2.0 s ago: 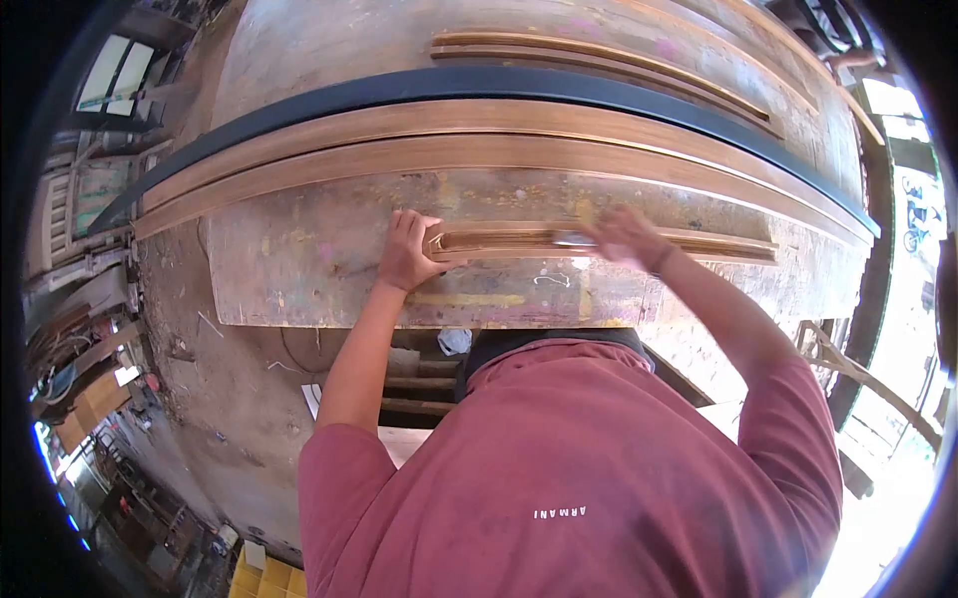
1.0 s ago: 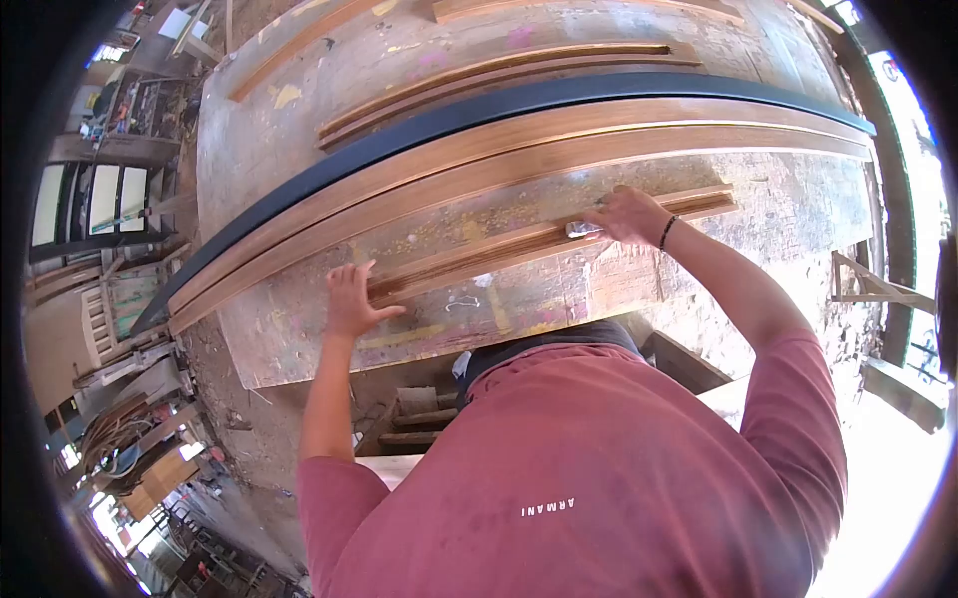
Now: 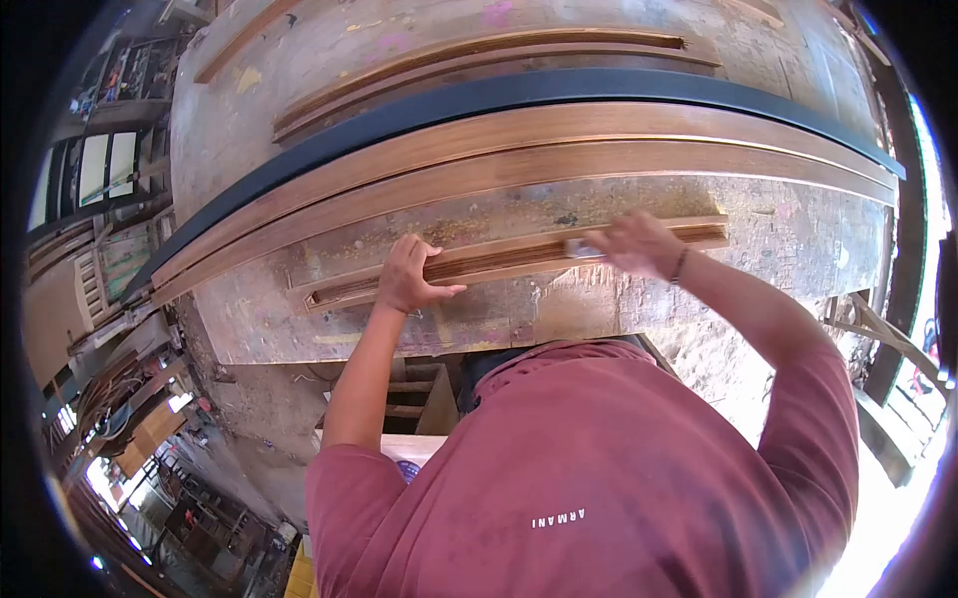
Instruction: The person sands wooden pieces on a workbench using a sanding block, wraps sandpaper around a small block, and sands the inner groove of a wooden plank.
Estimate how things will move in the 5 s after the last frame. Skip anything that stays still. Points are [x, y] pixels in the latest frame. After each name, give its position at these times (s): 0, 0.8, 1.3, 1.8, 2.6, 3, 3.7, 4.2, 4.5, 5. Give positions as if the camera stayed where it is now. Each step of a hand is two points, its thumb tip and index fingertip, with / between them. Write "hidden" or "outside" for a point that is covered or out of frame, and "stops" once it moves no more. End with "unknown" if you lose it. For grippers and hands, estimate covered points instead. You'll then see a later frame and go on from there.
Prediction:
small sandpaper-wrapped block: [584, 248] [478, 264] [466, 269] [675, 236] [610, 248] [684, 232] stops
left hand: [462, 288]/[434, 255] [458, 300]/[425, 234] [455, 304]/[421, 238] [468, 288]/[439, 250] [469, 284]/[436, 252] [467, 285]/[437, 250] [629, 261]/[633, 245] [627, 259]/[627, 249] [633, 258]/[630, 247] [579, 243]/[575, 232]
right hand: [590, 258]/[593, 238] [482, 272]/[489, 255] [476, 277]/[485, 262] [679, 247]/[671, 220] [622, 262]/[630, 240] [691, 241]/[694, 221] stops

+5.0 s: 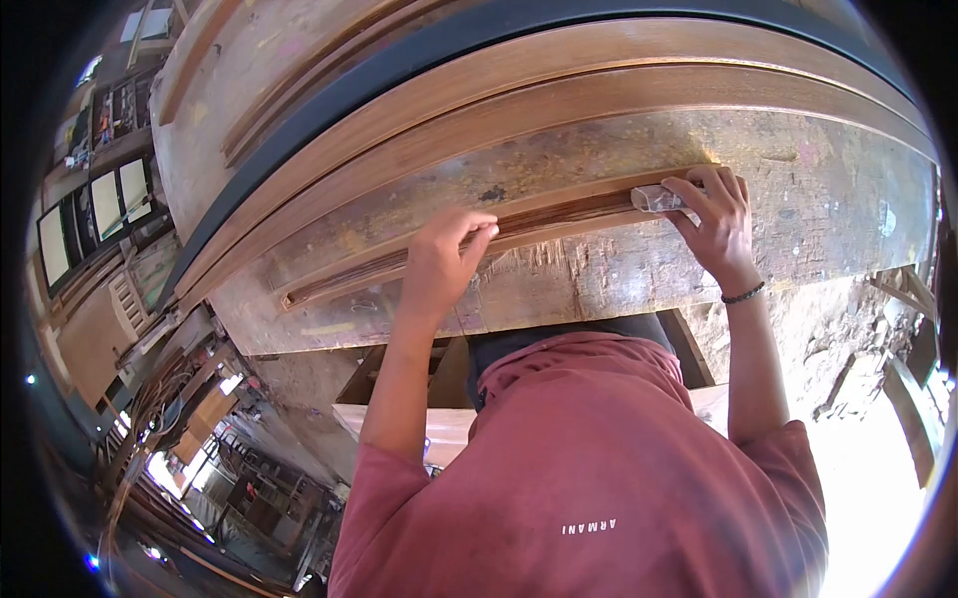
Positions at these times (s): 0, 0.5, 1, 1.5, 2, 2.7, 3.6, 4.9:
small sandpaper-wrapped block: [657, 197] [656, 197] [590, 211] [456, 254] [462, 244] [387, 263] [685, 187] [439, 246]
left hand: [491, 228]/[485, 215] [535, 253]/[536, 227] [528, 255]/[523, 229] [398, 277]/[356, 239] [398, 292]/[356, 251] [395, 292]/[354, 254] [407, 273]/[366, 251] [401, 279]/[360, 254]
right hand: [670, 212]/[672, 181] [669, 213]/[671, 185] [602, 227]/[600, 198] [471, 260]/[463, 240] [489, 250]/[471, 232] [414, 269]/[393, 252] [702, 200]/[693, 171] [457, 246]/[448, 227]

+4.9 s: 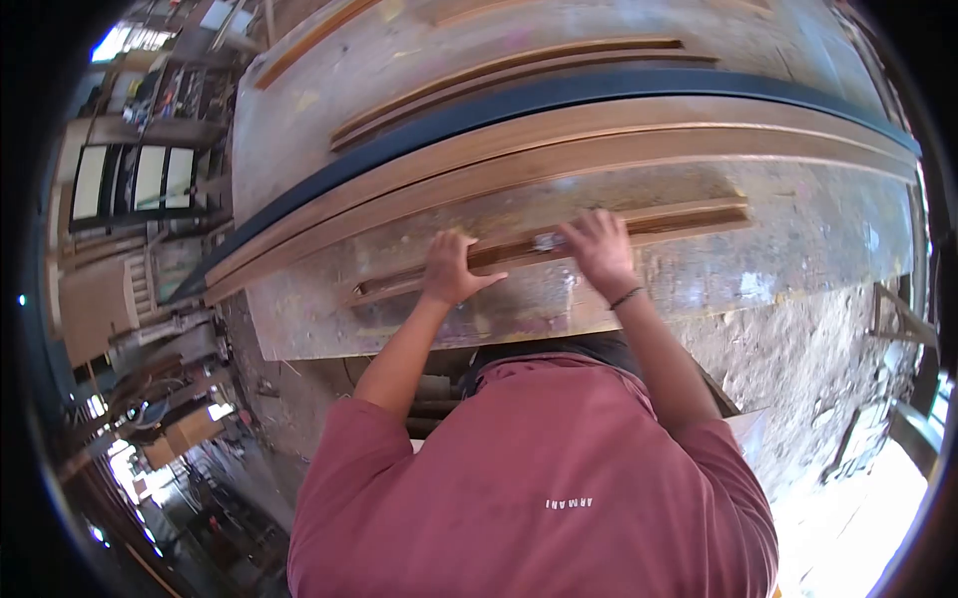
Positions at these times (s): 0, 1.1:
small sandpaper-wrapped block: [551, 241] [359, 288]
left hand: [502, 274]/[472, 242] [350, 306]/[335, 279]
right hand: [566, 243]/[562, 225] [370, 290]/[365, 278]

